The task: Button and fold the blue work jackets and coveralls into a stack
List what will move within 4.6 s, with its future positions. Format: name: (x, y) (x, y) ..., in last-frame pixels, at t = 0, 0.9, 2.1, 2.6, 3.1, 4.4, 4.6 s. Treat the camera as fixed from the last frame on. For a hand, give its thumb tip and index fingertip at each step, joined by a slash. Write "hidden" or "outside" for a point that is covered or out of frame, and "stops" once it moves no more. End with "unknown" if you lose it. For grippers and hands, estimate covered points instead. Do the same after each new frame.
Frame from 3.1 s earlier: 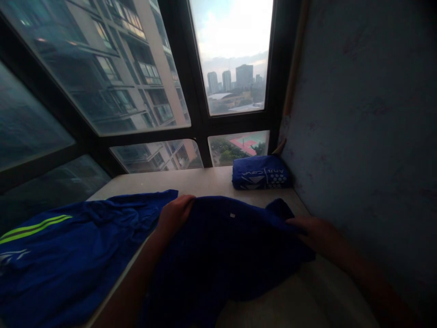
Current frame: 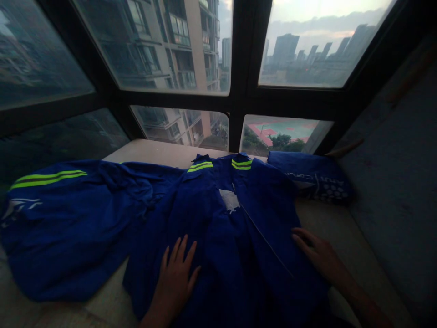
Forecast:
blue work jacket with neon stripes: (232, 251) (232, 258) (235, 263) stops
left hand: (195, 265)/(196, 242) (223, 313)/(229, 282) (218, 320)/(238, 294) outside/(238, 326) outside/(241, 307) unknown
right hand: (294, 236)/(289, 232) (283, 290)/(274, 268) (268, 298)/(253, 285) (268, 300)/(254, 289) (262, 306)/(252, 303) (256, 293)/(250, 286) (257, 288)/(250, 284)

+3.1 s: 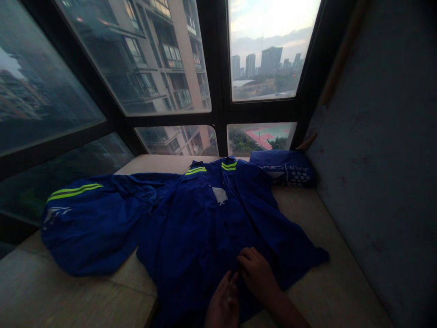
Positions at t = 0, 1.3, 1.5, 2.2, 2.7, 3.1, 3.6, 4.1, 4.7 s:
right hand: (244, 266)/(236, 265) (239, 257)/(235, 254) (240, 255)/(235, 253) (235, 245)/(234, 242) (243, 249)/(243, 247) (240, 252)/(238, 250) (240, 263)/(234, 253) (241, 259)/(237, 259) (240, 258)/(236, 261)

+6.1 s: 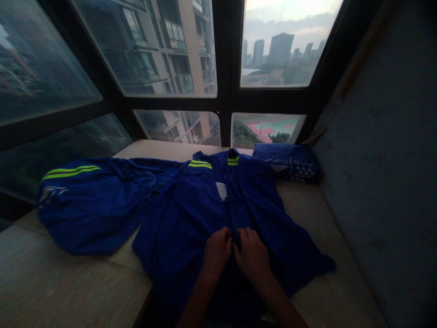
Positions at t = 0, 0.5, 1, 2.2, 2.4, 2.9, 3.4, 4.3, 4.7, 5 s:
blue work jacket with neon stripes: (227, 237) (228, 237) (228, 238) (228, 237) (228, 237) (230, 236) (229, 246) stops
left hand: (228, 239)/(231, 240) (231, 237)/(234, 240) (232, 239)/(235, 239) (230, 236)/(231, 236) (231, 236)/(231, 236) (232, 245)/(235, 246) (224, 222)/(226, 221) (227, 219)/(230, 218) stops
right hand: (238, 244)/(237, 237) (245, 235)/(242, 232) (237, 243)/(233, 234) (237, 234)/(233, 236) (237, 232)/(234, 235) (239, 237)/(237, 242) (232, 223)/(231, 222) (234, 220)/(232, 218) stops

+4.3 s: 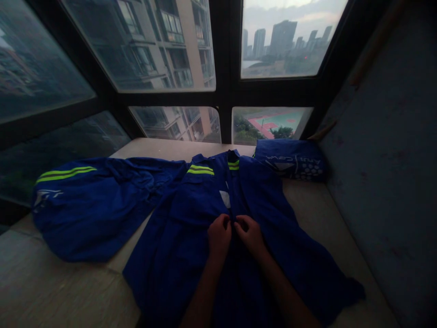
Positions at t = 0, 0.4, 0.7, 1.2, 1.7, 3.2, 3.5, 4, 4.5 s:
blue work jacket with neon stripes: (232, 251) (231, 252) (231, 252) (231, 252) (231, 252) (226, 252) (224, 248) stops
left hand: (229, 222)/(231, 220) (230, 223)/(232, 222) (229, 223)/(232, 221) (230, 219)/(230, 221) (228, 219)/(228, 220) (220, 205)/(222, 204) (220, 206)/(221, 205) (222, 203)/(223, 202) (223, 204)/(224, 203)
right hand: (236, 223)/(234, 220) (237, 222)/(234, 220) (236, 224)/(233, 220) (235, 226)/(229, 219) (234, 224)/(231, 221) (226, 204)/(225, 203) (225, 207)/(225, 203) (231, 203)/(226, 200) (228, 205)/(224, 201)

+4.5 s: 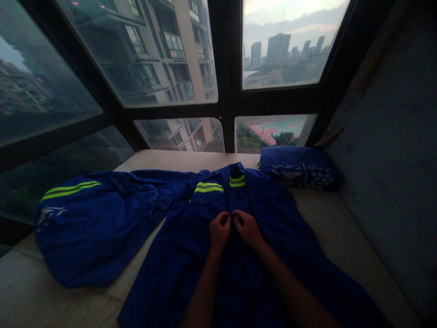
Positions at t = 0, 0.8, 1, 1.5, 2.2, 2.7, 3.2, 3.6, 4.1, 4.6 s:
blue work jacket with neon stripes: (233, 268) (231, 270) (231, 270) (230, 270) (230, 271) (229, 271) (230, 271) (231, 271) (232, 268) (227, 259)
left hand: (230, 217)/(232, 216) (230, 216)/(231, 217) (231, 216)/(231, 216) (231, 216)/(230, 217) (231, 217)/(231, 217) (227, 216)/(226, 215) (227, 218)/(226, 217) (228, 218)/(229, 218) (230, 219)/(228, 212) (221, 195)/(222, 192)
right hand: (236, 219)/(231, 214) (236, 220)/(231, 212) (235, 221)/(229, 213) (236, 219)/(231, 214) (234, 221)/(228, 214) (234, 221)/(229, 215) (232, 220)/(229, 219) (234, 213)/(232, 217) (235, 214)/(233, 214) (225, 195)/(225, 192)

